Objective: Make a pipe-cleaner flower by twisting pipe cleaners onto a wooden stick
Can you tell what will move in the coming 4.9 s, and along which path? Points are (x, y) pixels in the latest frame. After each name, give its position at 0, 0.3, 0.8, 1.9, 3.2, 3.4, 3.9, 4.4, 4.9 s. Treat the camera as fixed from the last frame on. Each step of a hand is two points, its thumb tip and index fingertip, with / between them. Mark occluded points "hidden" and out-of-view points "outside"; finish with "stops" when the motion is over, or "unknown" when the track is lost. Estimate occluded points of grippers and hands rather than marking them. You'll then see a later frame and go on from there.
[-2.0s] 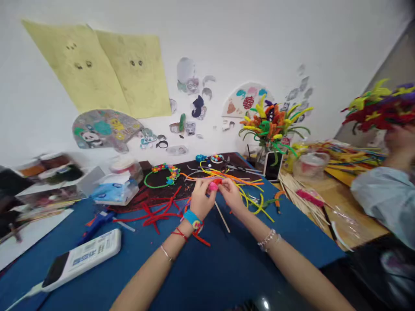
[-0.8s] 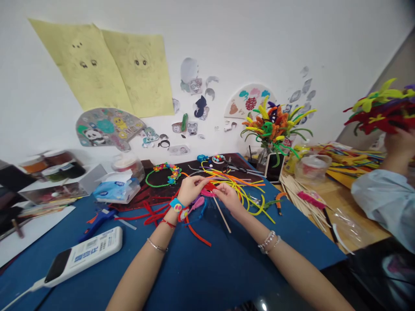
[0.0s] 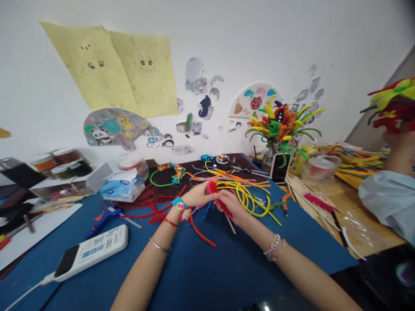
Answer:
wooden stick: (227, 217) (224, 211) (224, 211) (228, 217) (227, 215) (226, 213) (227, 214) (224, 208) (224, 209)
red and pink pipe-cleaner petal: (213, 188) (192, 183) (189, 191) (198, 209) stops
purple pipe-cleaner petal: (199, 201) (199, 201) (199, 201) (212, 188) (214, 192) (214, 192) (218, 194) (225, 214) (225, 214)
light pink pipe-cleaner petal: (198, 208) (198, 208) (198, 208) (198, 208) (198, 208) (198, 208) (205, 209) (205, 202) (214, 196)
left hand: (219, 195)/(221, 186) (201, 174)/(204, 178) (194, 190)/(190, 185) (215, 186)/(215, 184) (213, 183)/(214, 183) (210, 182)/(211, 185) (201, 205)/(205, 201) (202, 192)/(201, 196) (211, 189)/(205, 194)
right hand: (216, 194)/(218, 198) (216, 192)/(214, 195) (220, 189)/(217, 199) (214, 194)/(213, 200) (213, 196)/(211, 205) (212, 197)/(210, 205) (216, 199)/(213, 211) (215, 198)/(221, 214) (211, 199)/(212, 213)

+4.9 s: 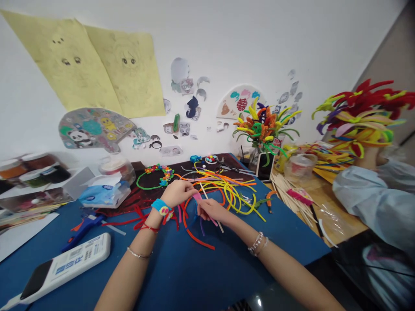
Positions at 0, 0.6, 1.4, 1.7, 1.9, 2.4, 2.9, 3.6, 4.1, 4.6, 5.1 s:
wooden stick: (212, 209) (215, 212) (216, 212) (216, 212) (216, 212) (217, 213) (219, 217) (218, 217) (216, 214) stops
light pink pipe-cleaner petal: (198, 198) (205, 192) (204, 188) (205, 187) (207, 186) (210, 187) (210, 191) (213, 185) (217, 185) (216, 199) (213, 189)
left hand: (199, 190)/(193, 196) (202, 187)/(201, 188) (203, 179)/(202, 184) (203, 179)/(203, 183) (203, 178)/(203, 181) (206, 181)/(210, 178) (204, 184)/(207, 182) (210, 187)/(214, 188) (216, 192)/(220, 189) (212, 200)/(215, 200) (207, 195)/(209, 194)
right hand: (199, 200)/(200, 214) (203, 194)/(201, 206) (206, 194)/(205, 205) (207, 193)/(203, 203) (209, 189)/(203, 195) (211, 189)/(209, 191) (209, 191)/(205, 196) (211, 194)/(210, 192) (215, 194)/(208, 186) (218, 199)/(215, 198) (215, 190)/(210, 190)

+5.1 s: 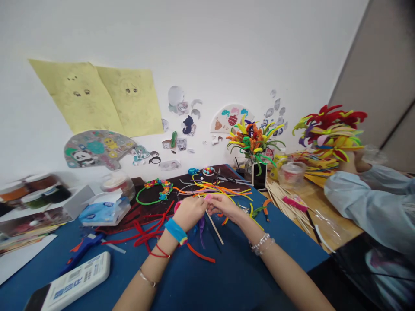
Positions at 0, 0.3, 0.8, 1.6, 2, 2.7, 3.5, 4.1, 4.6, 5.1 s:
light pink pipe-cleaner petal: (208, 200) (206, 204) (206, 200) (206, 203) (206, 201) (206, 201) (187, 218) stops
yellow pipe cleaner: hidden hidden hidden hidden hidden hidden (216, 193) (211, 191) (214, 171) (200, 167)
left hand: (204, 207)/(206, 206) (211, 205)/(209, 196) (205, 199)/(204, 205) (206, 207)/(207, 210) (206, 202)/(207, 211) (203, 201)/(205, 205) (180, 206)/(186, 205) unknown
right hand: (210, 202)/(206, 203) (208, 199)/(207, 198) (210, 200)/(207, 198) (206, 205)/(204, 203) (211, 199)/(205, 197) (216, 194)/(213, 191) (224, 191)/(221, 190) (214, 195)/(212, 195) (218, 170)/(215, 171) (206, 166)/(198, 165)

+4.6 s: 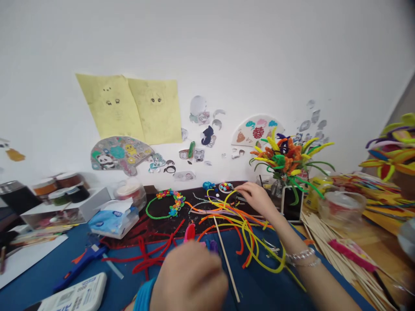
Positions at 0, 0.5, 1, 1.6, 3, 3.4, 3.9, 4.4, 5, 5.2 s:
yellow pipe cleaner: (235, 192) (220, 189) (220, 177) (223, 180) (213, 189) (214, 194) (227, 196) (231, 205) (239, 211) (239, 212)
right hand: (241, 191)/(236, 191) (229, 190)/(218, 187) (233, 185)/(226, 182) (233, 181)/(227, 178) (219, 188)/(214, 188) (219, 187)/(216, 191) (233, 179)/(233, 187) (236, 178)/(234, 186) stops

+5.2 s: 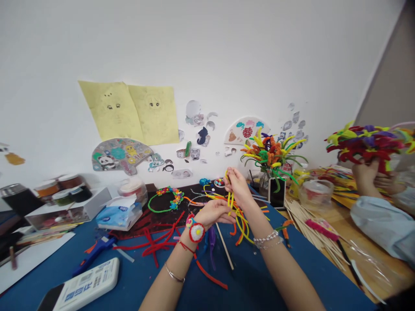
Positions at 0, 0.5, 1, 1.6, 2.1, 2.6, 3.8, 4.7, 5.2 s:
left hand: (234, 209)/(231, 210) (232, 210)/(231, 211) (237, 210)/(234, 218) (236, 208)/(233, 216) (234, 208)/(242, 218) (233, 204)/(230, 213) (240, 211)/(236, 218) (240, 211)/(235, 219) (241, 215)/(236, 221)
right hand: (229, 169)/(228, 175) (228, 169)/(227, 176) (227, 170)/(226, 176) (233, 170)/(231, 170) (232, 170)/(229, 173) (232, 170)/(228, 172) (237, 173)/(237, 169) stops

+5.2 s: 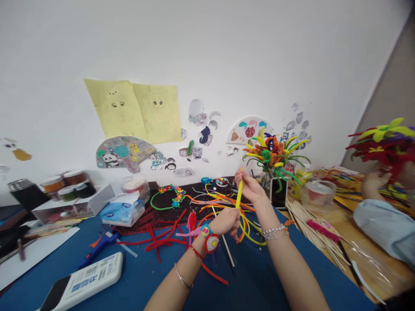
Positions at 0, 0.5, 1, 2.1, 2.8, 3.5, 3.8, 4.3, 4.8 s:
yellow pipe cleaner: (239, 192) (237, 190) (227, 189) (199, 191) (199, 188) (196, 187) (194, 194) (199, 199) (194, 188)
left hand: (242, 213)/(237, 219) (240, 212)/(239, 222) (228, 196)/(234, 199) (197, 182)/(199, 185) (199, 180)/(201, 192) (185, 178)/(194, 195) (184, 176)/(192, 191) (192, 175)/(197, 190) (192, 183)/(197, 190)
right hand: (240, 174)/(242, 170) (239, 172)/(240, 171) (230, 174)/(229, 172) (207, 195)/(205, 193) (199, 202)/(202, 206) (197, 203)/(201, 207) (197, 202)/(199, 208) (201, 194)/(200, 204) (201, 194)/(207, 207)

